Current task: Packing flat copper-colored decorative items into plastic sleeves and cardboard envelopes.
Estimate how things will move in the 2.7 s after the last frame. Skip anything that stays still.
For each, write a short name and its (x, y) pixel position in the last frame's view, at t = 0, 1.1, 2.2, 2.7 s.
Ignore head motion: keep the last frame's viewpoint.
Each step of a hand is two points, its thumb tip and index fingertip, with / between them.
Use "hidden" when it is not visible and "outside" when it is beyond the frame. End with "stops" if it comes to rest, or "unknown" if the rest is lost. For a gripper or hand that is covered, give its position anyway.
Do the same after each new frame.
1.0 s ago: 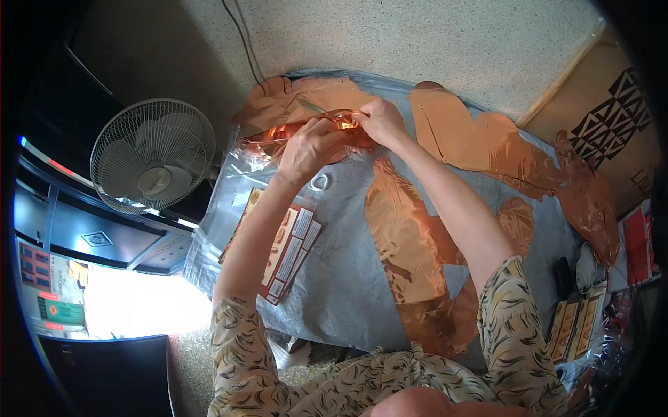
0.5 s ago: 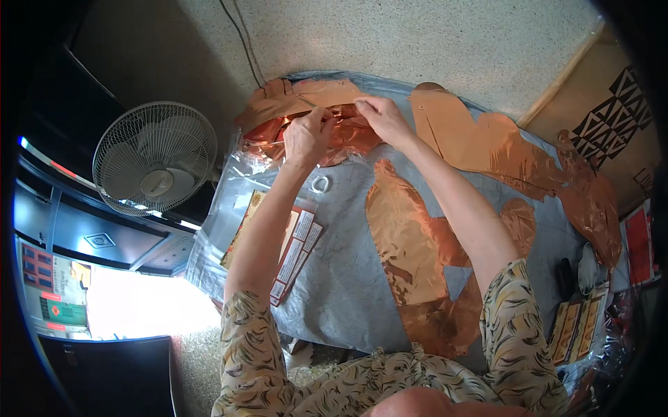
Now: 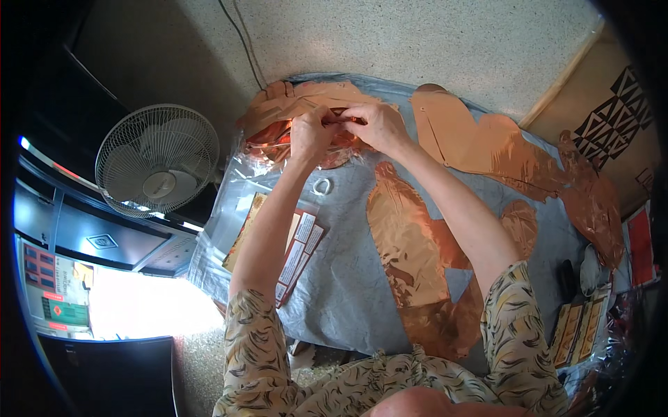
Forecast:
left hand: (338, 125)/(330, 119) (346, 131)/(345, 122) (339, 128)/(341, 121) (341, 121)/(337, 115)
right hand: (345, 121)/(342, 112) (355, 111)/(355, 109) (357, 103)/(360, 105) (348, 105)/(358, 103)

